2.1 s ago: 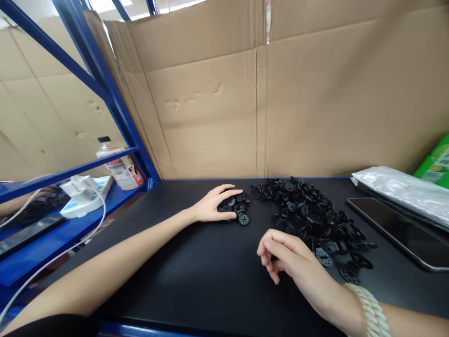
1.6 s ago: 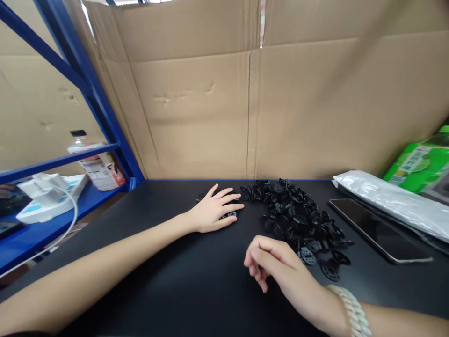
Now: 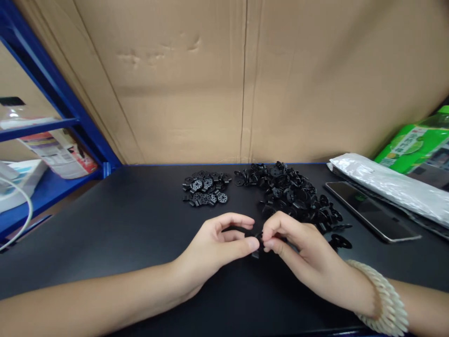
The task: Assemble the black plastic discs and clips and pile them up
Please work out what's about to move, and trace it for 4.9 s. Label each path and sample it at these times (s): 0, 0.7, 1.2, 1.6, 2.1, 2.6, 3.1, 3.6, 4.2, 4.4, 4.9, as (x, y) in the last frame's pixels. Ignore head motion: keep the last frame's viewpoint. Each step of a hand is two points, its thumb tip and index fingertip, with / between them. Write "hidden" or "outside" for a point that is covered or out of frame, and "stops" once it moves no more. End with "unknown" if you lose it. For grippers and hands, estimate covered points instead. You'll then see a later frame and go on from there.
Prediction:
black plastic disc clip: (258, 244) (255, 244) (258, 248) (218, 186) hidden hidden hidden hidden hidden hidden hidden
black plastic disc clip: hidden hidden hidden hidden hidden (267, 205) (258, 242) (262, 253) (264, 255) (251, 232) hidden
left hand: (261, 244)/(256, 228) (259, 243)/(253, 233) (262, 245)/(256, 241) (216, 188)/(216, 186) (252, 234)/(265, 227) (265, 203)/(270, 201) (255, 271)/(262, 277) (261, 243)/(253, 257) (262, 245)/(259, 262) (246, 220)/(244, 235) (228, 205)/(237, 199)
right hand: (268, 236)/(269, 246) (258, 244)/(259, 242) (260, 237)/(272, 256) (259, 242)/(256, 256) (258, 310)/(258, 333) (264, 306)/(257, 326) (270, 236)/(271, 264) (262, 240)/(273, 273) (263, 238)/(272, 271) (264, 238)/(265, 266) (259, 277)/(260, 300)

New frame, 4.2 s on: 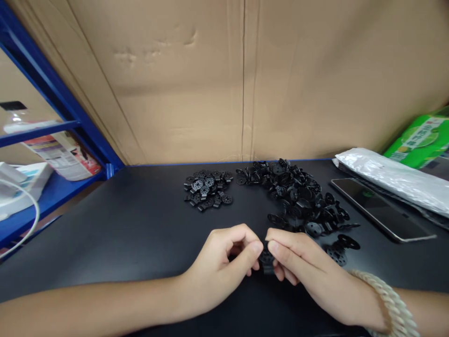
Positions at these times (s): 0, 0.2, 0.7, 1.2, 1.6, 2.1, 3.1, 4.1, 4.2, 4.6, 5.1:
black plastic disc clip: (267, 257) (253, 233) hidden hidden hidden hidden hidden hidden hidden hidden hidden
black plastic disc clip: hidden hidden hidden (258, 229) (262, 238) (266, 253) (201, 188) hidden hidden hidden hidden
black plastic disc clip: hidden hidden hidden hidden hidden hidden hidden (271, 206) (258, 212) (262, 247) (262, 257)
left hand: (264, 246)/(261, 264) (247, 220)/(245, 236) (229, 205)/(238, 198) (254, 223)/(261, 221) (261, 248)/(263, 247) (262, 240)/(258, 255) (205, 177)/(204, 179) (266, 202)/(271, 201) (251, 211)/(253, 209) (253, 248)/(260, 256) (258, 242)/(253, 266)
right hand: (265, 239)/(275, 274) (266, 240)/(267, 268) (261, 280)/(263, 303) (258, 274)/(264, 293) (259, 250)/(263, 257) (261, 235)/(273, 265) (263, 244)/(271, 280) (264, 280)/(274, 309) (262, 261)/(266, 280) (254, 246)/(263, 252) (257, 239)/(270, 259)

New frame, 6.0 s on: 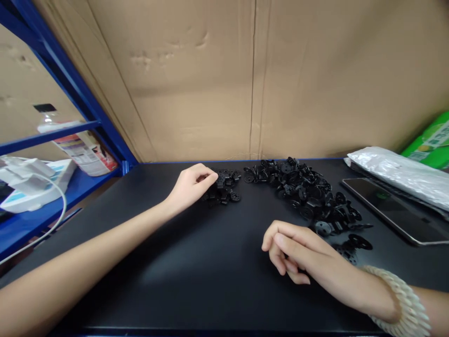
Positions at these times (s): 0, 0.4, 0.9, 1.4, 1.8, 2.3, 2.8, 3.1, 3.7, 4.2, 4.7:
black plastic disc clip: (316, 235) (316, 235) (322, 235) (260, 226) (261, 234) (270, 238) (269, 239) (269, 235) (213, 176) hidden hidden
black plastic disc clip: (352, 247) (352, 247) (352, 247) (352, 247) (352, 247) (352, 247) (352, 247) (352, 247) (352, 247) (352, 247) (357, 230)
left hand: (217, 175)/(215, 184) (233, 196)/(239, 188) (328, 243)/(320, 228) (260, 217)/(255, 217) (262, 226)/(258, 227) (270, 233)/(265, 228) (269, 234)/(263, 230) (269, 230)/(263, 225) (215, 169)/(215, 167) (336, 235)/(342, 229) (352, 223)/(361, 226)
right hand: (269, 231)/(266, 254) (268, 282)/(273, 300) (274, 328)/outside (269, 257)/(267, 241) (266, 234)/(267, 242) (268, 226)/(283, 246) (268, 229)/(283, 249) (269, 223)/(278, 242) (269, 232)/(272, 254) (289, 335)/outside (277, 315)/(286, 324)

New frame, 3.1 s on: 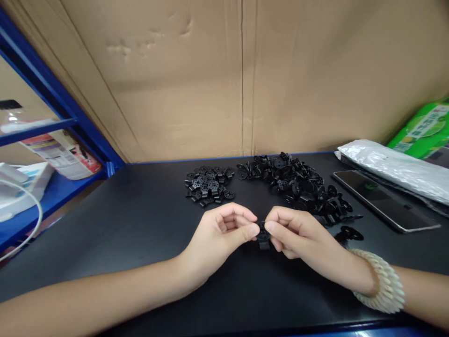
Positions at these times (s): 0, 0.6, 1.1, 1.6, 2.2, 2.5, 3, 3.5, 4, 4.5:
black plastic disc clip: (263, 234) (205, 176) hidden hidden hidden hidden hidden hidden hidden hidden
black plastic disc clip: (347, 236) (347, 236) (347, 236) (353, 224) (256, 235) (259, 233) (261, 239) (197, 167) hidden hidden
left hand: (262, 229)/(257, 224) (206, 168)/(207, 165) (329, 230)/(335, 224) (345, 217)/(354, 220) (254, 225)/(255, 226) (259, 231)/(258, 223) (261, 235)/(260, 230) (199, 163)/(198, 160) (201, 174)/(203, 167) (237, 216)/(248, 221)
right hand: (263, 222)/(273, 241) (263, 230)/(267, 253) outside (272, 317)/(282, 324) (251, 235)/(264, 236) (256, 223)/(269, 237) (257, 226)/(270, 246) (261, 222)/(259, 239) (259, 240)/(268, 265) (334, 163)/(333, 163)

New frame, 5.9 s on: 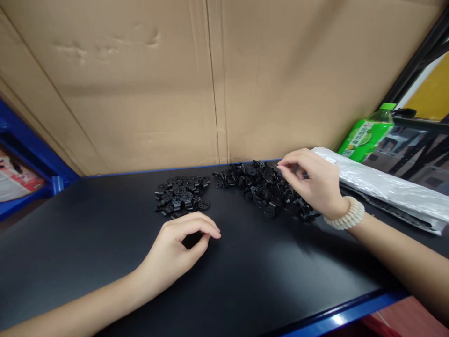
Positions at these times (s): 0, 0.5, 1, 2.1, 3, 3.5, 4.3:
black plastic disc clip: (279, 172) (228, 229) (233, 241) (202, 208) hidden hidden hidden
black plastic disc clip: hidden hidden hidden hidden hidden (273, 204) (227, 238)
left hand: (209, 231)/(218, 243) (217, 233)/(219, 229) (230, 252)/(243, 238) (199, 204)/(200, 200) (222, 245)/(237, 243) (219, 244)/(234, 245) (229, 251)/(232, 233)
right hand: (282, 168)/(279, 171) (236, 244)/(235, 233) (229, 240)/(245, 241) (230, 217)/(231, 233) (265, 194)/(269, 202) (273, 209)/(272, 203) (229, 260)/(238, 248)

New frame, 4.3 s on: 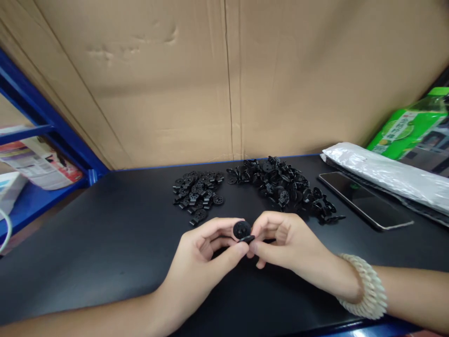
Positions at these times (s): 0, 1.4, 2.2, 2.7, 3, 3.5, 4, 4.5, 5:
black plastic disc clip: (243, 233) (194, 178) hidden hidden hidden hidden hidden hidden hidden
black plastic disc clip: hidden hidden (283, 197) (261, 220) (248, 235) (248, 245) (216, 199) hidden hidden
left hand: (246, 247)/(249, 229) (190, 172)/(193, 171) (237, 246)/(255, 241) (245, 242)/(249, 220) (253, 253)/(248, 237) (249, 246)/(241, 245) (214, 197)/(212, 196) (219, 213)/(229, 203) (229, 235)/(250, 238)
right hand: (245, 255)/(254, 244) (251, 234)/(253, 259) (289, 192)/(281, 190) (272, 214)/(261, 219) (252, 245)/(259, 246) (249, 236)/(254, 255) (253, 225)/(250, 239) (250, 250)/(251, 262) (319, 175)/(319, 176)

